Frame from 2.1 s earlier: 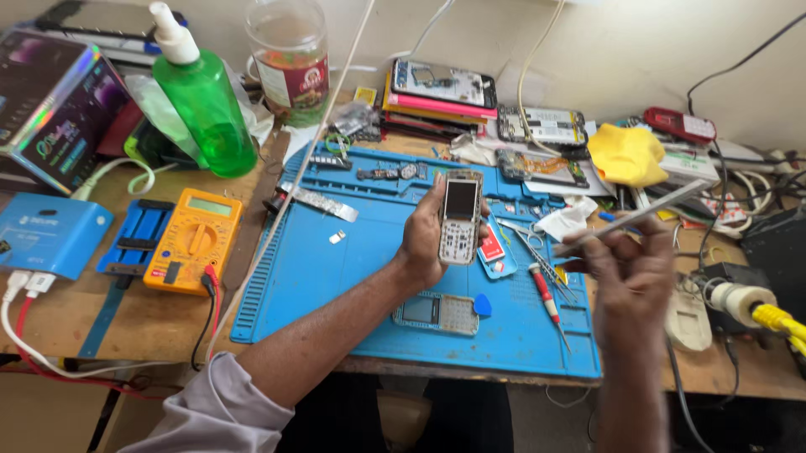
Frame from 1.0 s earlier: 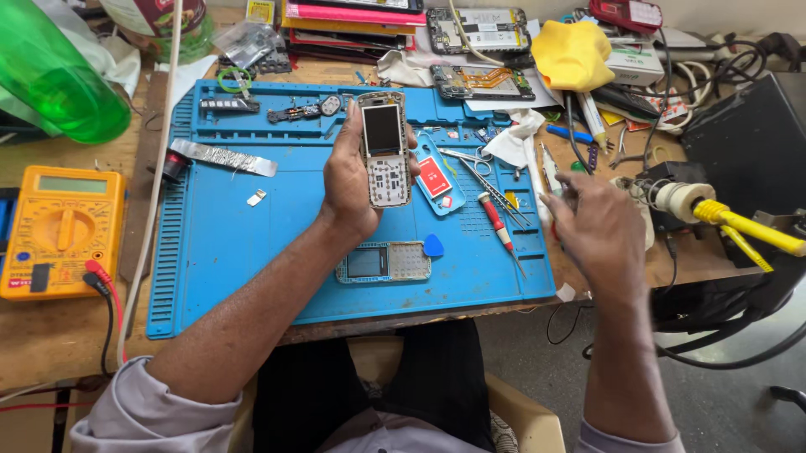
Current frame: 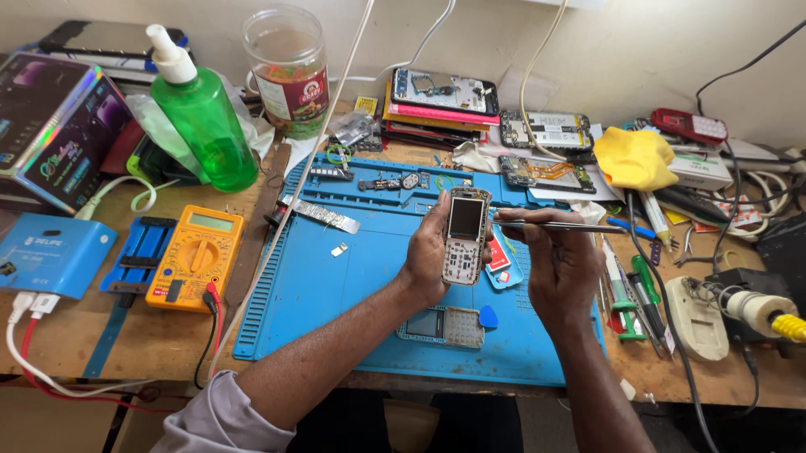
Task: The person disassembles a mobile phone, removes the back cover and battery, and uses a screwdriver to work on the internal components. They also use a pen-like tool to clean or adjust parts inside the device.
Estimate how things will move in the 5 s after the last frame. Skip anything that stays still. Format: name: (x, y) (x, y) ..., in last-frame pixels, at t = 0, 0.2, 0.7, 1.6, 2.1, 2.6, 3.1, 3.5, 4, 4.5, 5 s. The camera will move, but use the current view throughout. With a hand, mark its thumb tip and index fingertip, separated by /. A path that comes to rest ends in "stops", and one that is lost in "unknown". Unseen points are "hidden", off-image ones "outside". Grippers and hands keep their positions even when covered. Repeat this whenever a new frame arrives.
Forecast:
phone circuit board with screen: (465, 237) (464, 237) (464, 238) (455, 230) (461, 235) (463, 235) (463, 219) (456, 230) (478, 229) (492, 226) (491, 225)
grey phone inner frame: (465, 239) (464, 237) (461, 239) (444, 238) (442, 244) (439, 245) (446, 230) (438, 242) (455, 243) (433, 227) (394, 257)
metal tweezers: (558, 226) (543, 235) (539, 233) (561, 239) (515, 248) (513, 248) (463, 283) (536, 241) (494, 251) (533, 224) (530, 227)
left hand: (440, 193)/(481, 211) (440, 193)/(481, 208) (442, 195)/(479, 209) (425, 186)/(475, 181) (433, 191)/(482, 181) (442, 197)/(482, 187) (445, 199)/(458, 182) (437, 191)/(458, 176) (453, 193)/(478, 175) (456, 191)/(466, 182) (434, 227)/(436, 215)
right hand: (528, 224)/(529, 214) (513, 230)/(524, 223) (517, 231)/(523, 225) (533, 234)/(546, 230) (485, 241)/(492, 235) (482, 242)/(491, 235) (465, 263)/(457, 255) (527, 233)/(525, 237) (491, 245)/(490, 224) (511, 238)/(503, 223) (511, 239)/(500, 224)

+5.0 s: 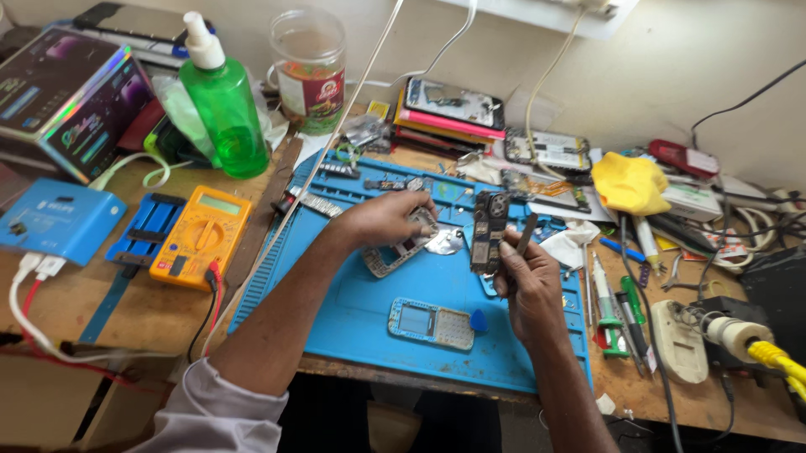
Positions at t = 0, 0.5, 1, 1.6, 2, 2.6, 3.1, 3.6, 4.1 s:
phone circuit board with screen: (489, 232) (479, 235) (479, 238) (470, 231) (453, 248) (457, 243) (450, 244) (447, 244) (454, 228)
metal tweezers: (525, 237) (516, 240) (513, 242) (547, 226) (574, 214) (577, 239) (549, 245) (543, 249) (595, 221)
left hand: (433, 230)/(436, 219) (442, 207)/(445, 206) (465, 199)/(472, 205) (458, 201)/(476, 201) (441, 190)/(500, 211) (445, 192)/(475, 218) (442, 186)/(466, 215) (437, 188)/(464, 212) (443, 185)/(476, 179)
right hand: (507, 246)/(497, 232) (495, 252)/(483, 237) (494, 252)/(479, 240) (473, 255)/(479, 236) (581, 195)/(538, 193) (604, 206)/(545, 220) (516, 236)/(520, 224) (515, 236)/(517, 226) (610, 200)/(604, 198)

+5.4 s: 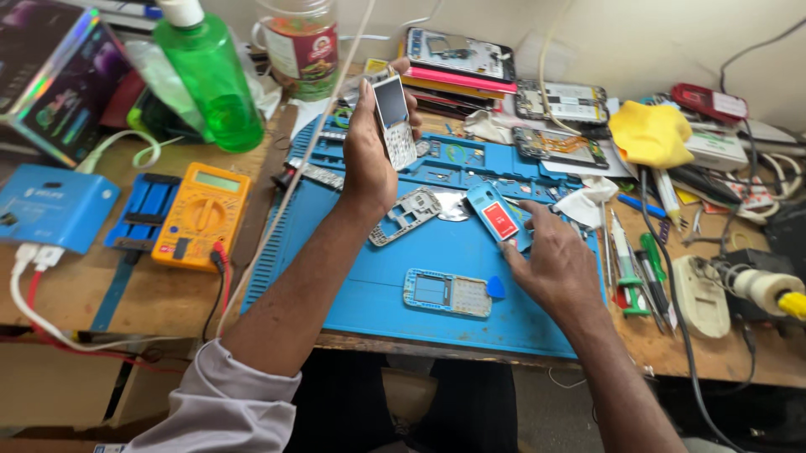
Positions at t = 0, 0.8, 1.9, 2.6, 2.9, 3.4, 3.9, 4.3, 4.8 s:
phone circuit board with screen: (394, 121) (404, 125) (473, 197) (477, 192) (479, 196) (484, 199) (491, 199) (481, 188) (476, 189)
blue back cover with red battery: (497, 218) (460, 148) stops
metal tweezers: (523, 205) (579, 232) (579, 232) (579, 232) hidden hidden hidden hidden hidden
red and white screwdriver: (565, 283) (565, 283) (550, 263) (557, 248) (610, 188) (563, 142) (558, 122) (605, 154) (522, 172)
left hand: (361, 87)/(403, 66) (377, 93)/(413, 102) (466, 152)/(503, 170) (471, 162)/(513, 172) (476, 164)/(515, 170) (480, 167)/(515, 176) (481, 170)/(505, 200) (465, 152)/(509, 172) (457, 152)/(502, 161)
right hand: (502, 244)/(524, 202) (484, 240)/(486, 208) (548, 279)/(563, 271) (550, 271)/(565, 246) (578, 202)/(612, 179) (531, 158)/(567, 131) (530, 154)/(552, 118) (575, 171)/(594, 141) (500, 189)/(507, 180)

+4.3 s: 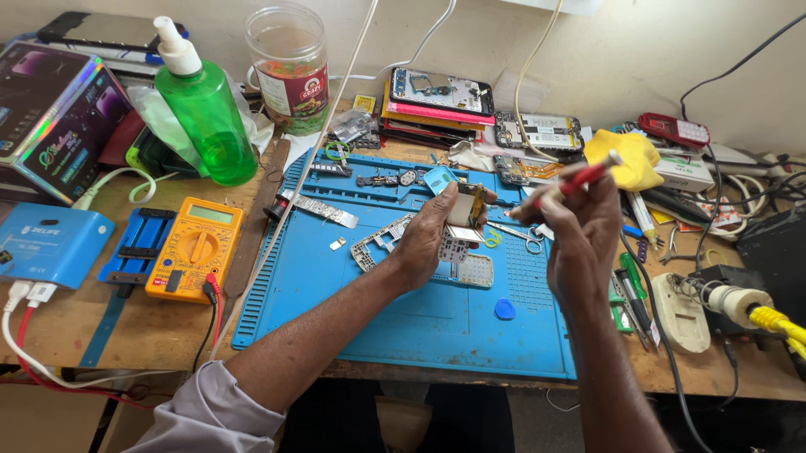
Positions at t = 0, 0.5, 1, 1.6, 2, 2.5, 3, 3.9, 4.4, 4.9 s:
red and white screwdriver: (573, 184) (502, 200) (504, 209) (564, 183) (550, 189) (549, 191) (548, 192) (546, 195) (544, 197) (535, 225)
left hand: (448, 183)/(490, 200) (441, 183)/(483, 190) (461, 190)/(475, 189) (461, 199)/(473, 191) (460, 201)/(474, 192) (460, 201)/(473, 191) (460, 199)/(475, 191) (462, 196)/(478, 192) (461, 195)/(479, 195) (458, 190)/(473, 190)
right hand: (549, 199)/(564, 171) (483, 216)/(490, 208) (477, 230)/(485, 209) (530, 189)/(527, 179) (513, 194)/(514, 187) (510, 196)/(511, 190) (510, 195)/(510, 190) (512, 200)/(512, 192) (510, 201)/(512, 192) (492, 220)/(493, 210)

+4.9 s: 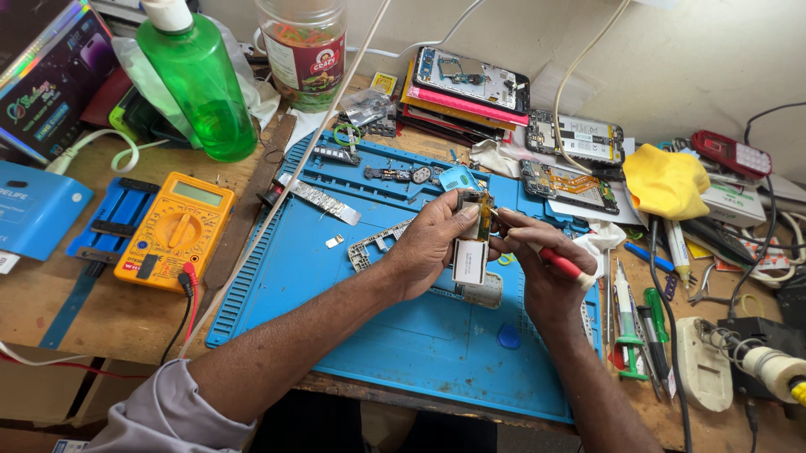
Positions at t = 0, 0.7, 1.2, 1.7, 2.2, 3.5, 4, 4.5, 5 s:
phone circuit board with screen: (472, 233) (472, 230) (465, 228) (464, 226) (477, 235) (490, 233) (489, 234) (470, 225) (474, 222)
red and white screwdriver: (558, 262) (551, 252) (526, 272) (555, 255) (519, 257) (507, 273) (497, 275) (466, 280) (515, 261)
left hand: (474, 204)/(492, 205) (479, 208)/(490, 204) (459, 190)/(481, 202) (467, 202)/(478, 204) (474, 208)/(498, 196) (482, 212)/(514, 194) (481, 216)/(509, 192) (469, 200)/(490, 190) (471, 201)/(495, 186)
right hand: (509, 243)/(511, 234) (511, 238)/(518, 222) (489, 249)/(483, 237) (509, 233)/(514, 217) (490, 236)/(505, 209) (496, 233)/(504, 224) (487, 236)/(494, 225) (468, 258)/(467, 221) (488, 237)/(488, 229)

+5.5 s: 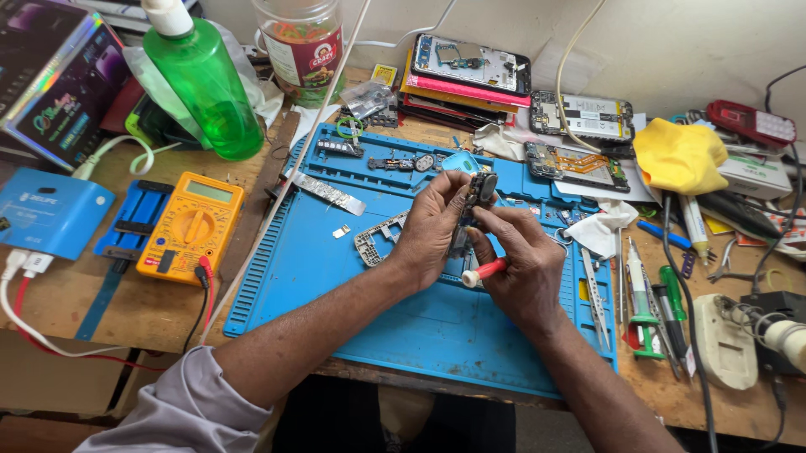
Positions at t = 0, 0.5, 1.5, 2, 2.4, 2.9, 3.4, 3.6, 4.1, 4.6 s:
phone circuit board with screen: (474, 210) (479, 212) (490, 208) (486, 215) (490, 220) (491, 215) (485, 216) (482, 215) stops
red and white screwdriver: (489, 269) (502, 259) (552, 225) (569, 220) (574, 203) (574, 210) (602, 234) (577, 231) (567, 228) (569, 227)
left hand: (471, 185)/(480, 187) (467, 190)/(487, 185) (487, 196)/(485, 185) (483, 194)/(488, 186) (482, 194)/(487, 192) (488, 211)/(494, 198) (484, 205)/(487, 199) stops
right hand: (467, 233)/(476, 207) (484, 222)/(492, 196) (509, 206)/(512, 198) (522, 200)/(520, 193) (524, 202)/(526, 177) (535, 198)/(538, 179) (574, 215)/(557, 204) (529, 212)/(534, 196) (517, 216)/(528, 206) (517, 217)/(528, 207)

